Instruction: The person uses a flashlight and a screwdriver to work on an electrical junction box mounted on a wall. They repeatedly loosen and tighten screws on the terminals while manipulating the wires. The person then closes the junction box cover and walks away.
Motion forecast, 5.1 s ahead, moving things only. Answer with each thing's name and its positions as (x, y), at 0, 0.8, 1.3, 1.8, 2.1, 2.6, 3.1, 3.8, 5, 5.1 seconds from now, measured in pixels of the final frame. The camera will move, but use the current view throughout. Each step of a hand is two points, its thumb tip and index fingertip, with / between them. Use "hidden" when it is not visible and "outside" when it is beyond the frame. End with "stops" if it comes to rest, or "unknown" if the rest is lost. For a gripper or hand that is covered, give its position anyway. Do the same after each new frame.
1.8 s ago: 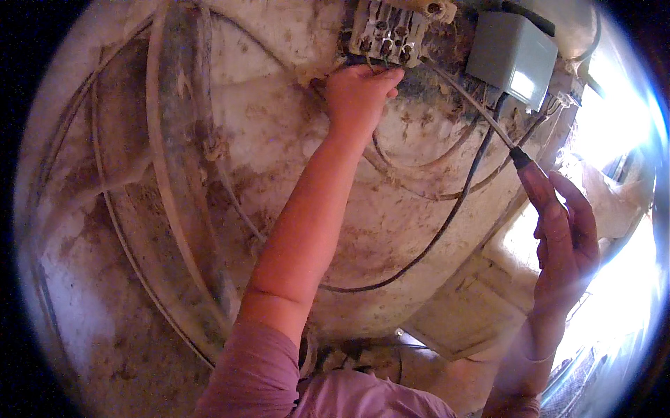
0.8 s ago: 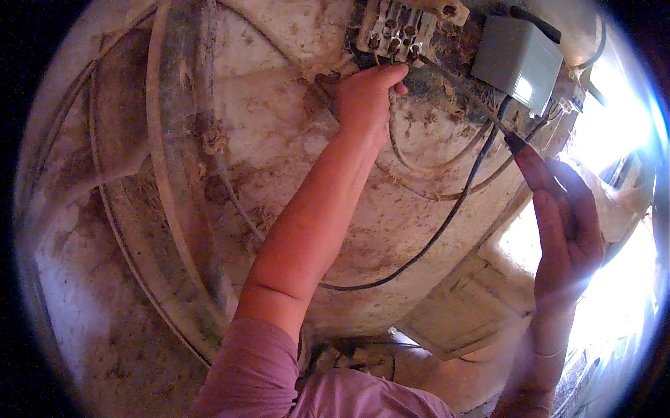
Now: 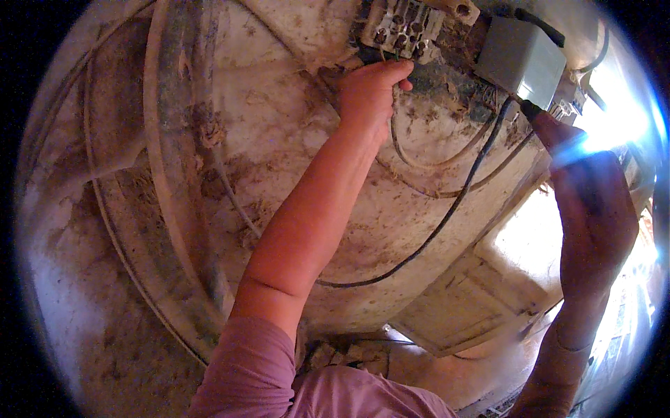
long screwdriver with orange handle: (521, 103) (515, 109) (510, 106) (517, 99) (518, 97) (522, 94) (532, 94) (532, 80) (443, 321) (437, 330)
dusty grey cable with split wire ends: (411, 164) (412, 165) (410, 164) (416, 166) (417, 167) (412, 157) (417, 157) (410, 166) (393, 154) (381, 135)
left hand: (410, 68)/(409, 72) (411, 68)/(410, 74) (409, 69)/(408, 76) (415, 67)/(408, 71) (412, 64)/(404, 65) (408, 62)/(403, 72) (407, 56)/(410, 71) (404, 69)/(396, 61) (328, 73)/(332, 84) (310, 78)/(313, 83)
right hand: (562, 169)/(561, 141) (558, 170)/(558, 145) (570, 144)/(568, 121) (584, 124)/(578, 98) (570, 141)/(578, 104) (572, 124)/(569, 95) (575, 121)/(569, 100) (568, 126)/(562, 120) (464, 326)/(466, 328) (458, 333)/(460, 335)

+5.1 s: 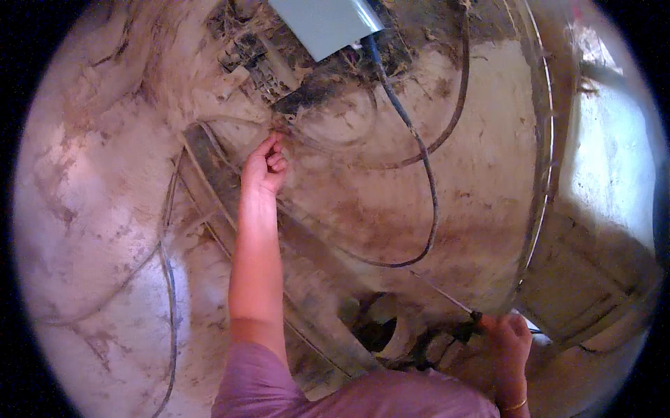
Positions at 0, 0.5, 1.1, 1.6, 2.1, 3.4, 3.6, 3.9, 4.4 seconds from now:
long screwdriver with orange handle: (473, 313) (480, 338) (491, 343) (476, 339) (470, 339) (474, 344) (474, 341) (474, 343) (470, 344)
dusty grey cable with split wire ends: (325, 144) (325, 156) (327, 158) (325, 160) (328, 155) (324, 158) (324, 156) stops
left hand: (271, 137)/(274, 139) (271, 140)/(269, 146) (267, 150)/(252, 138) (261, 131)/(269, 116) (266, 118)/(270, 112) (262, 134)/(265, 138) (270, 134)/(265, 135) (262, 122)/(277, 130) (274, 113)/(294, 111)
right hand: (502, 321)/(504, 323) (500, 346)/(503, 348) (513, 355)/(515, 357) (499, 348)/(500, 350) (493, 344)/(493, 345) (494, 355)/(497, 353) (493, 351)/(495, 349) stops

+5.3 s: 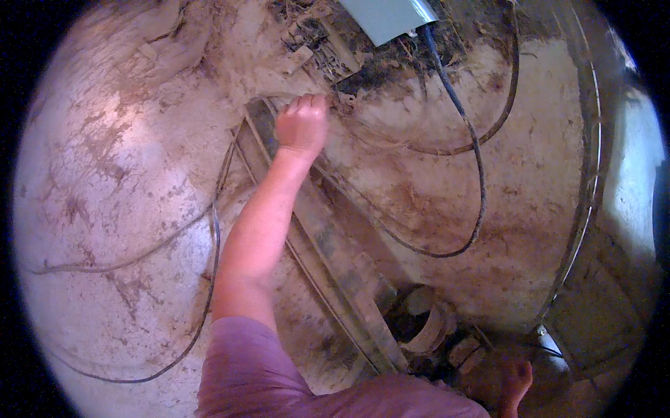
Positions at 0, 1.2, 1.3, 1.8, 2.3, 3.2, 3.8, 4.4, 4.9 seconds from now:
long screwdriver with orange handle: (495, 352) (492, 352) (492, 352) (493, 353) (502, 364) (481, 358) (482, 360) (485, 361) (490, 364)
dusty grey cable with split wire ends: (377, 141) (384, 140) (386, 139) (383, 131) (392, 145) (403, 145) (408, 145) (412, 142) (413, 139)
left hand: (318, 109)/(317, 108) (322, 101)/(335, 100) (328, 97)/(341, 99) (322, 93)/(322, 96) (334, 95)/(332, 96) (358, 84)/(354, 87) (362, 80)/(357, 83) stops
right hand: (509, 366)/(512, 365) (507, 364)/(511, 365) (508, 365)/(512, 366) (512, 365)/(514, 363) (513, 369)/(516, 372) (489, 366)/(494, 372) (488, 364)/(493, 369) (492, 366)/(497, 371) (493, 367)/(500, 371)

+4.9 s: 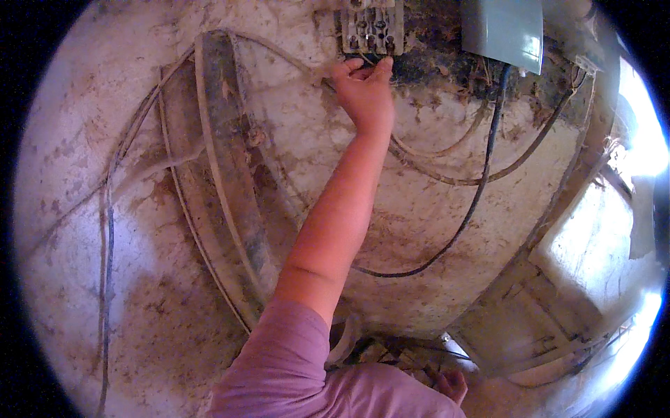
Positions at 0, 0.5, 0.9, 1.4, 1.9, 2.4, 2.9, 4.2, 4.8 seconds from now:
long screwdriver with orange handle: (433, 374) (427, 370) (428, 371) (495, 343) (514, 121) (447, 73) (421, 70) (456, 51) (444, 57)
left hand: (384, 59)/(381, 64) (396, 58)/(391, 65) (395, 56)/(392, 65) (395, 55)/(394, 62) (401, 56)/(405, 65) (407, 54)/(409, 65) stops
right hand: (438, 376)/(445, 379) (435, 373)/(440, 372) (435, 375)/(441, 376) (511, 359)/(515, 355) (566, 218)/(567, 181) (505, 133)/(495, 96) (474, 119)/(455, 80) (539, 96)/(484, 40) (514, 97)/(468, 58)

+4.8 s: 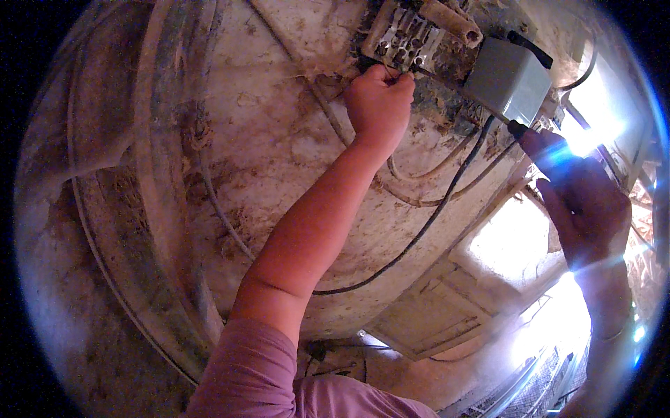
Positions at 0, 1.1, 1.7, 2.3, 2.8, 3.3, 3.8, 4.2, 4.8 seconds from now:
long screwdriver with orange handle: (511, 125) (503, 104) (511, 107) (524, 119) (511, 105) (513, 107) (511, 121) (511, 109) (532, 109)
right hand: (555, 181)/(541, 145) (565, 157)/(559, 129) (559, 152)/(572, 134) (562, 153)/(560, 140) (565, 159)/(563, 122) (561, 149)/(555, 110) (561, 178)/(543, 139) (574, 161)/(564, 122) (566, 171)/(559, 133)

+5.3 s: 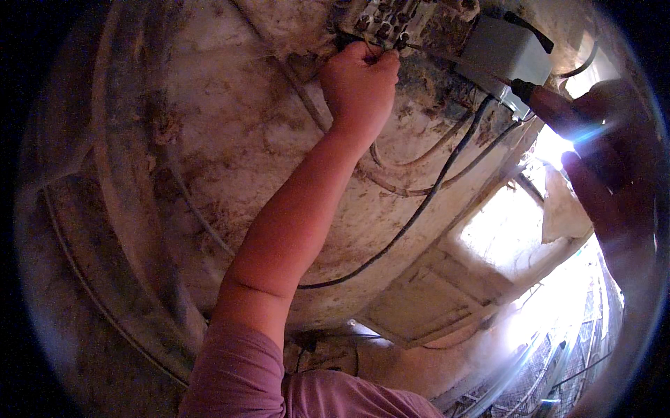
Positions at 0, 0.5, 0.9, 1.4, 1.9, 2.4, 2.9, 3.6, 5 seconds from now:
long screwdriver with orange handle: (515, 86) (536, 107) (517, 99) (529, 109) (522, 84) (518, 122) (514, 110) (515, 104) (521, 228)
dusty grey cable with split wire ends: (387, 167) (399, 172) (390, 168) (398, 172) (387, 168) (394, 171) (385, 168) (382, 167) (403, 171)
left hand: (395, 56)/(390, 64) (407, 60)/(398, 66) (393, 57)/(388, 63) (400, 58)/(396, 66) (391, 57)/(386, 64) (399, 57)/(394, 66) (395, 55)/(389, 63) (491, 86)/(519, 100) (380, 87)/(386, 99)
right hand: (579, 160)/(575, 124) (579, 157)/(578, 135) (578, 161)/(580, 137) (576, 165)/(567, 121) (578, 140)/(573, 94) (567, 156)/(557, 156) (547, 149)/(553, 139) (567, 126)/(550, 130) (524, 266)/(533, 260)

